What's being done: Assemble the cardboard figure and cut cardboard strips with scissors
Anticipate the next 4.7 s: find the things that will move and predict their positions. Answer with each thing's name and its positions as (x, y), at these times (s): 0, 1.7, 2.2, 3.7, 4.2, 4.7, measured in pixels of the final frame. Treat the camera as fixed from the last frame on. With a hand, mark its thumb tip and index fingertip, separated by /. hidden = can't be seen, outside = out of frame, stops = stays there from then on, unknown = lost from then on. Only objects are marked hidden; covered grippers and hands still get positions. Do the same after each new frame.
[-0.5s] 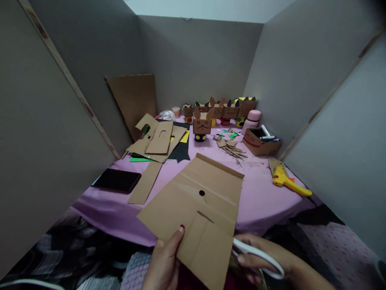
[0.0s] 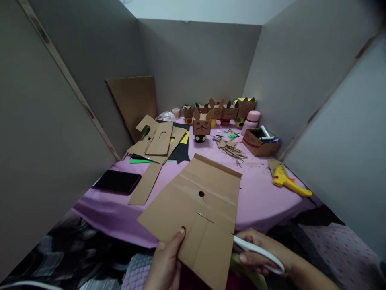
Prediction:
white-handled scissors: (241, 242) (264, 238) (289, 203) (266, 188) (249, 233) (241, 233)
large cardboard sheet with a hole: (198, 209) (197, 201) (221, 194) (181, 190) (148, 186) (153, 190)
left hand: (188, 228)/(180, 217) (184, 227)/(172, 214) (159, 223)/(172, 213) unknown
right hand: (239, 264)/(240, 260) (263, 254)/(251, 236) (269, 216)/(262, 191) (255, 202)/(246, 180) (255, 258)/(242, 227) unknown

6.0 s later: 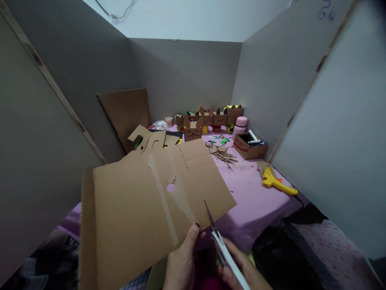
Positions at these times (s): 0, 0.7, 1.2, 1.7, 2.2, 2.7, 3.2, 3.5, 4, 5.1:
left hand: (197, 224)/(191, 215) (197, 224)/(193, 223) (196, 225)/(196, 225) (196, 225)/(195, 223) (198, 228)/(195, 223) (199, 228)/(199, 229) (195, 228)/(196, 228) (194, 228)/(197, 233) (193, 227)/(194, 232) (197, 232)/(197, 232)
right hand: (225, 272)/(211, 237) (226, 272)/(211, 240) (222, 275)/(208, 244) (220, 272)/(209, 244) (221, 269)/(208, 245) (217, 269)/(205, 247) (220, 264)/(205, 248) (218, 264)/(204, 242) (224, 259)/(208, 241) (216, 255)/(203, 246)

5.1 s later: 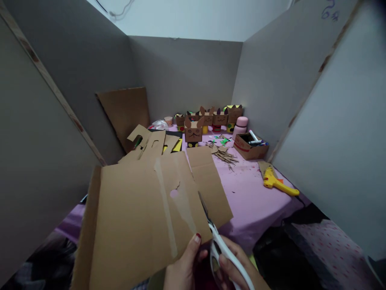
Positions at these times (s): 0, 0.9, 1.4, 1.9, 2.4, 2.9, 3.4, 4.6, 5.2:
white-handled scissors: (215, 234) (214, 234) (213, 230) (212, 231) (211, 230) (213, 229) (215, 230) (213, 226) (228, 216)
large cardboard sheet with a hole: (154, 213) (156, 217) (154, 221) (155, 223) (155, 225) (155, 225) (158, 223) (158, 225) (145, 200)
left hand: (199, 235)/(198, 234) (202, 235)/(199, 237) (199, 234)/(201, 237) (202, 236)/(206, 243) (198, 238)/(203, 240) (199, 237)/(203, 240) (204, 243)/(206, 251) (204, 240)/(204, 241) (186, 220)/(190, 225)
right hand: (219, 258)/(205, 248) (217, 255)/(205, 248) (219, 244)/(208, 241) (212, 242)/(208, 246) (208, 250)/(212, 247) (217, 242)/(212, 246) (218, 243)/(214, 248) (212, 237)/(209, 239) (228, 225)/(224, 227)

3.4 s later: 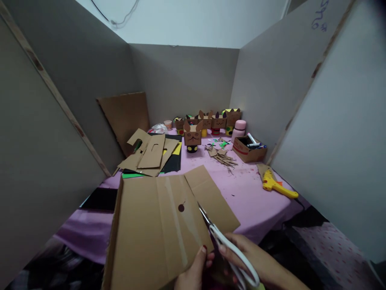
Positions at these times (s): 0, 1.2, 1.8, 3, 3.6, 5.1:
white-handled scissors: (216, 234) (215, 230) (229, 220) (256, 222) (241, 235) hidden
large cardboard sheet with a hole: (159, 227) (160, 230) (146, 205) (152, 200) stops
rectangular cardboard strip: hidden hidden (208, 204) (229, 213) (213, 233) (199, 245)
left hand: (205, 247)/(208, 255) (206, 245)/(206, 245) (188, 224)/(191, 230) (232, 255)/(236, 265) (197, 222)/(205, 222) (188, 227)/(185, 223)
right hand: (219, 247)/(216, 252) (214, 241)/(211, 244) (229, 229)/(225, 231) (247, 232)/(243, 217) (233, 257)/(229, 231) unknown

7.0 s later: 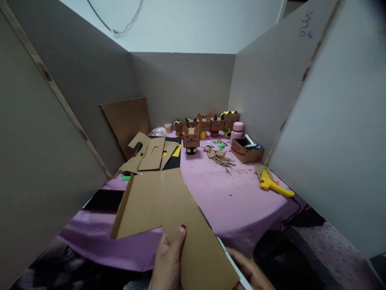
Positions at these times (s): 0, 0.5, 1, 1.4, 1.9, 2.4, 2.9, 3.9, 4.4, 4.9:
white-handled scissors: (225, 251) (225, 251) (225, 252) (223, 244) (222, 242) (220, 236) (226, 233) (224, 230) (224, 233) (221, 232)
rectangular cardboard strip: (199, 243) (199, 243) (200, 242) (200, 239) (201, 239) (201, 238) (196, 240) (192, 235) stops
left hand: (185, 224)/(184, 221) (189, 226)/(184, 221) (191, 227)/(189, 222) (189, 225)/(190, 221) (190, 225)/(191, 221) (191, 227)/(190, 221) (187, 228)/(184, 223) (183, 234)/(203, 234) (179, 216)/(181, 211) (180, 205)/(184, 201)

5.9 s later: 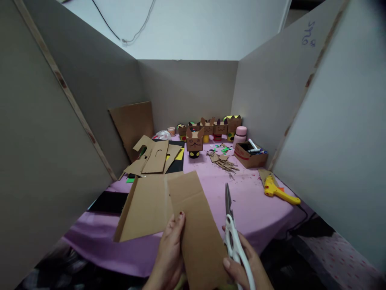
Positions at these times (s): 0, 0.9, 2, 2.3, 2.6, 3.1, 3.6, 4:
white-handled scissors: (232, 229) (244, 231) (230, 241) (226, 244) (229, 245) (233, 246) (236, 234) (232, 237)
rectangular cardboard strip: (199, 229) (217, 229) (194, 225) (196, 228) (202, 231) (202, 233) (200, 231) (200, 230)
left hand: (184, 212)/(188, 205) (205, 230)/(198, 216) (188, 227)/(179, 227) (185, 230)/(177, 229) (191, 233)/(179, 237) (193, 234)/(181, 240) (193, 233)/(180, 239) (196, 235)/(183, 241)
right hand: (228, 260)/(225, 230) (237, 254)/(228, 228) (234, 280)/(227, 241) (231, 283)/(223, 245) (238, 279)/(226, 241) (240, 273)/(227, 241) (245, 263)/(236, 232) (246, 265)/(235, 231)

